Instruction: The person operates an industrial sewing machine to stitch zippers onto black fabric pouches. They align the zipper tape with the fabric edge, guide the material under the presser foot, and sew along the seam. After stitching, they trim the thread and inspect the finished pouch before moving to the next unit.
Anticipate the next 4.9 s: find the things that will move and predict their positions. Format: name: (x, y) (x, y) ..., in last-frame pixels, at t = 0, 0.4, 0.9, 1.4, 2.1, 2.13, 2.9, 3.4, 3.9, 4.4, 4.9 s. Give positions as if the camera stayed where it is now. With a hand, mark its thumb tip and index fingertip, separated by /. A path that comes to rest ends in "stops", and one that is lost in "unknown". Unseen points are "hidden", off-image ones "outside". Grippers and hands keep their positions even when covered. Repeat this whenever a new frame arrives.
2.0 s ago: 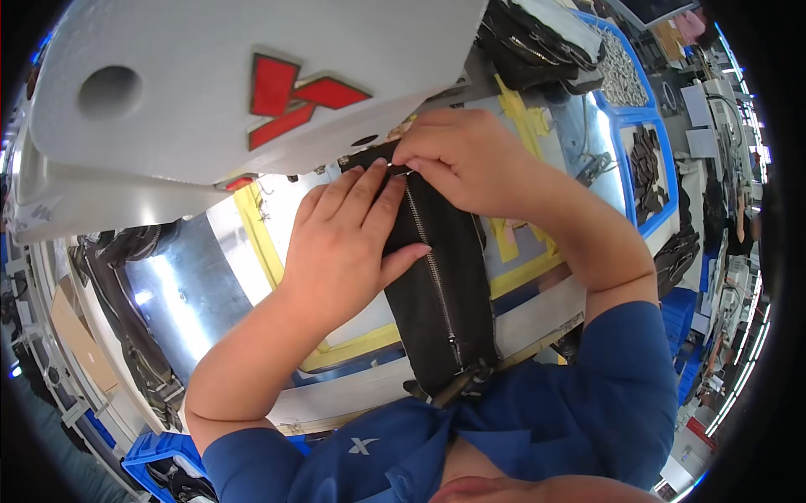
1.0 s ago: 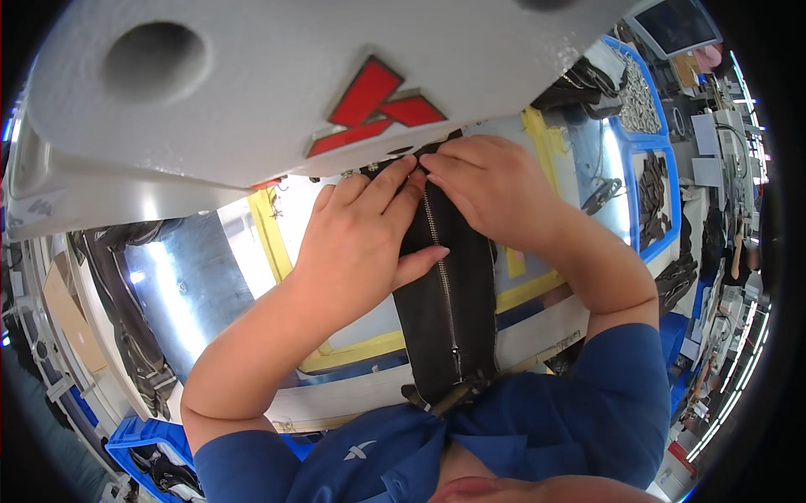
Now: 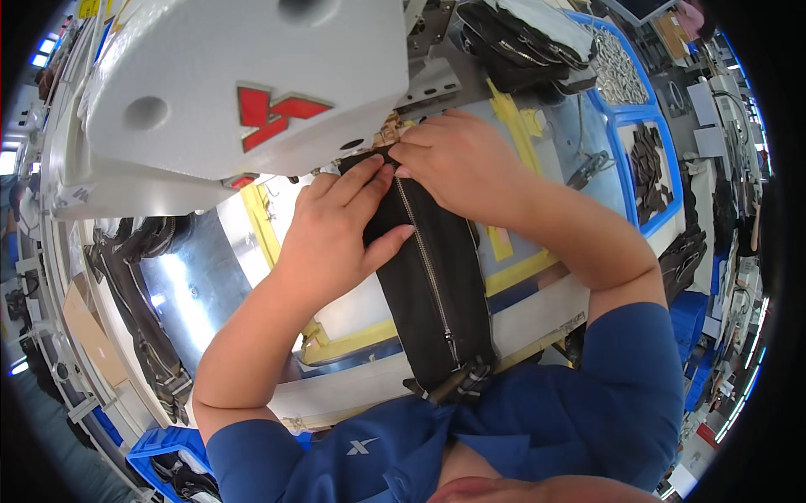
long black zippered fabric panel with plaid lining: (431, 277) (416, 275) (406, 277) (405, 275) (402, 276) (402, 277) (402, 278) (403, 270) (405, 272) (407, 269) (409, 286)
small black zip pouch with grey backing: hidden (120, 219) (120, 219) hidden hidden hidden (239, 155) hidden hidden hidden hidden
left hand: (399, 231)/(384, 177) (385, 217)/(365, 172) (377, 215)/(354, 173) (380, 226)/(354, 170) (385, 238)/(352, 168) (387, 241)/(352, 169) (403, 294)/(347, 174) unknown
right hand: (417, 171)/(408, 161) (396, 169)/(393, 161) (385, 170)/(380, 161) (388, 190)/(377, 160) (387, 210)/(374, 158) (385, 212)/(374, 158) (380, 249)/(378, 161) (384, 245)/(377, 156) stops

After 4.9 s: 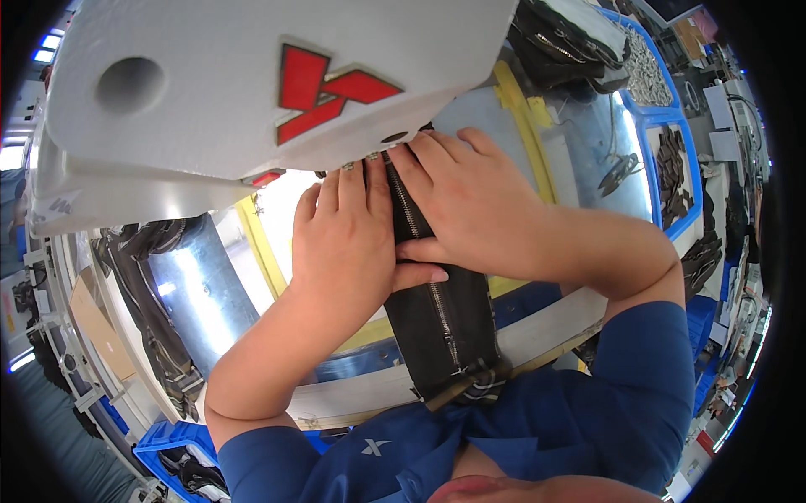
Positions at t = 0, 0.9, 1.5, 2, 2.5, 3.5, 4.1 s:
long black zippered fabric panel with plaid lining: (435, 287) (433, 282) (422, 266) (446, 336) stops
small black zip pouch with grey backing: hidden hidden hidden (217, 316) (418, 263) (420, 268) (410, 261)
left hand: (433, 275)/(373, 155) (423, 265)/(382, 157) (149, 207)/(133, 200) (218, 414)/(205, 397) (385, 228)/(368, 196) (375, 227)/(368, 209) (383, 251)/(376, 234)
right hand: (408, 242)/(406, 145) (410, 241)/(408, 152) (402, 233)/(398, 165) (390, 294)/(377, 261) (424, 221)/(399, 189) (425, 214)/(418, 206) (449, 238)/(446, 228)

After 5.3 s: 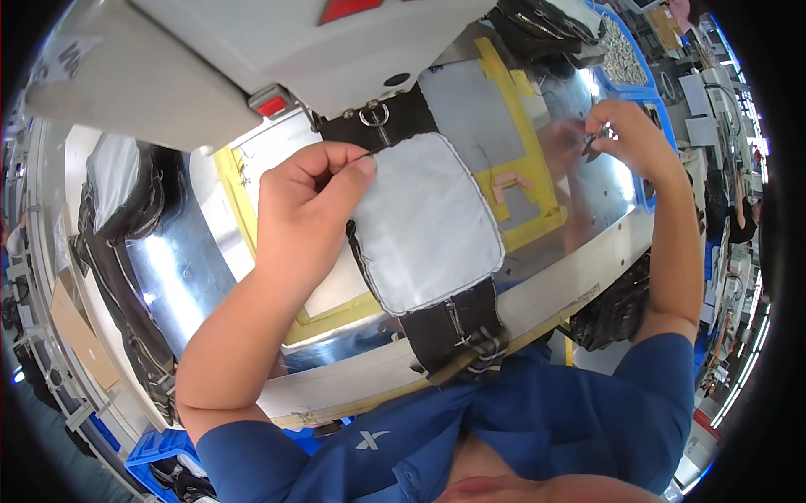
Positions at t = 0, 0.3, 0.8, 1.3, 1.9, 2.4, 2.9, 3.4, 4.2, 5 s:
small black zip pouch with grey backing: (424, 224) (420, 224) (427, 226) (414, 239) (408, 246) (406, 240) (429, 225) (425, 234) (389, 186) (366, 185)
metal thread snips: (597, 140) (604, 136) (592, 148) (410, 171) (398, 166) (392, 163) (515, 130) (587, 118) stops
left hand: (363, 162)/(365, 163) (359, 162)/(359, 162) (377, 167)/(374, 166) (372, 168)/(369, 167) (375, 168)/(371, 168) (373, 175)/(366, 170) (380, 171)/(378, 167) (380, 181)/(376, 175) (322, 137)/(304, 120) (318, 128)/(303, 111)
right hand: (599, 145)/(599, 129) (602, 102)/(605, 100) (606, 168)/(610, 154) (435, 179)/(415, 148) (433, 189)/(419, 154) (427, 198)/(414, 159) (523, 95)/(525, 68) (413, 166)/(414, 161) (382, 103)/(391, 99) (374, 106)/(385, 102)

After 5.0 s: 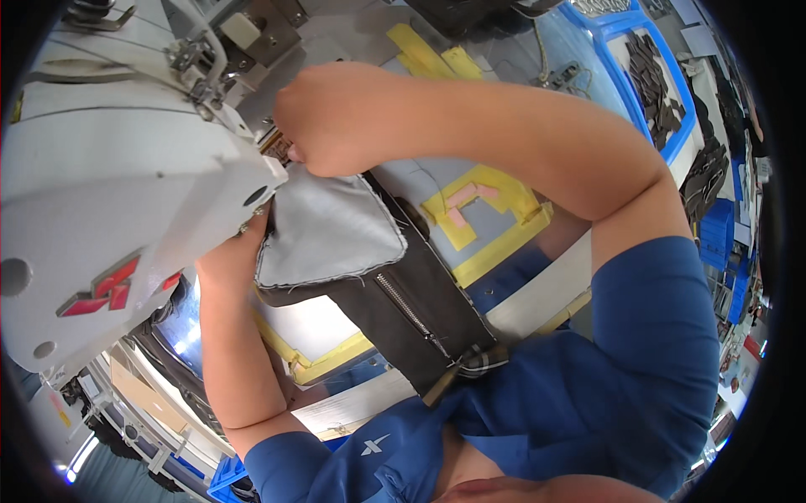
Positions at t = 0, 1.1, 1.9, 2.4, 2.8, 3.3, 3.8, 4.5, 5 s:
small black zip pouch with grey backing: (327, 230) (348, 211) (344, 210) (344, 212) (346, 220) (362, 222) (364, 222) (364, 223) (356, 224)
left hand: (267, 187)/(247, 176) (274, 190)/(263, 171) (273, 195)/(262, 179) (264, 209)/(251, 192) (317, 308)/(264, 281) (384, 284)/(339, 197) (376, 289)/(333, 210) (370, 292)/(334, 210) (363, 300)/(327, 212)
right hand: (305, 154)/(318, 140) (313, 135)/(329, 118) (320, 134)/(329, 121) (323, 142)/(338, 128) (327, 141)/(350, 127) (329, 132)/(350, 120) (320, 148)/(337, 133) (325, 137)/(339, 126) (316, 136)/(327, 125)

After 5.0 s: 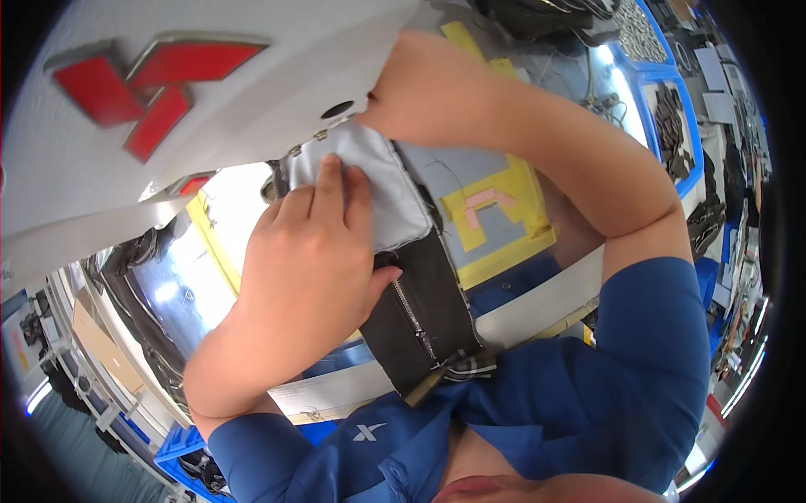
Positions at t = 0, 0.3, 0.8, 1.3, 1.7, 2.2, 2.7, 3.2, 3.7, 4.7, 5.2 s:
long black zippered fabric panel with plaid lining: (405, 287) (405, 287) (405, 287) (443, 281) (358, 368) (480, 488) outside (425, 351) (417, 367) (459, 334) (440, 331)
small black zip pouch with grey backing: (378, 195) (391, 179) (394, 167) (403, 164) (133, 332) (256, 429) (445, 488) (452, 425) (464, 444) (478, 432) (478, 428)
left hand: (369, 276)/(353, 175) (383, 269)/(375, 168) (394, 254)/(383, 165) (399, 235)/(395, 218) (64, 367)/(86, 352) (438, 440)/(443, 418) unknown
right hand: (356, 98)/(367, 92) (373, 91)/(386, 84) (386, 81)/(398, 78) (406, 86)/(421, 72) (461, 330)/(466, 299) outside/(543, 486) (450, 401)/(428, 368) (449, 310)/(415, 253) (418, 286)/(348, 218) (431, 373)/(396, 295) (436, 389)/(429, 344)

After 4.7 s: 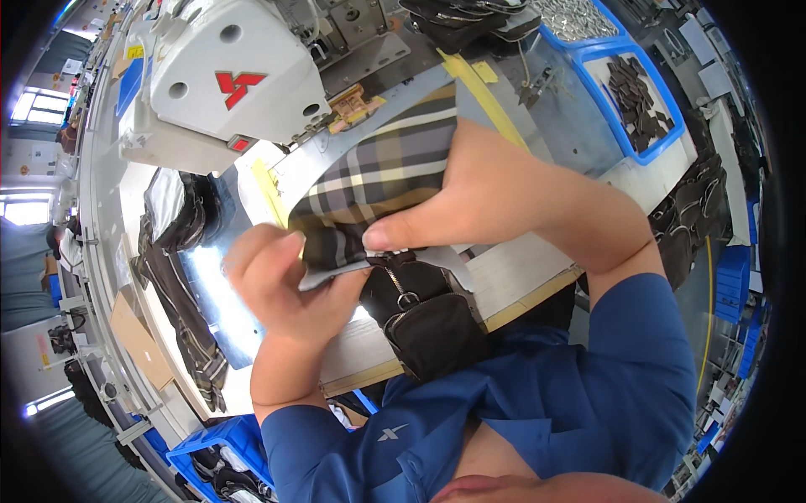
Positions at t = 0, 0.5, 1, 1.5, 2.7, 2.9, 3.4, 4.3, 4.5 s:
long black zippered fabric panel with plaid lining: (390, 214) (385, 223) (377, 223) (354, 231) (341, 242) (338, 241) (347, 265) (357, 264) (364, 256)
small black zip pouch with grey backing: (435, 334) (436, 332) (432, 336) (422, 340) (417, 345) (413, 340) (404, 351) (399, 357) (399, 357)
left hand: (354, 244)/(325, 242) (368, 287)/(388, 277) (358, 289)/(380, 294) (338, 279)/(346, 284) (358, 290)/(351, 294) (366, 289)/(353, 299) (319, 318)/(301, 296) (348, 311)/(343, 296) (356, 308)/(350, 298)
right hand: (374, 245)/(347, 187) (377, 257)/(370, 220) (365, 254)/(354, 220) (398, 243)/(322, 178) (402, 272)/(383, 262) (400, 266)/(383, 254) (399, 292)/(389, 282) (399, 310)/(394, 303) (402, 309)/(392, 305)

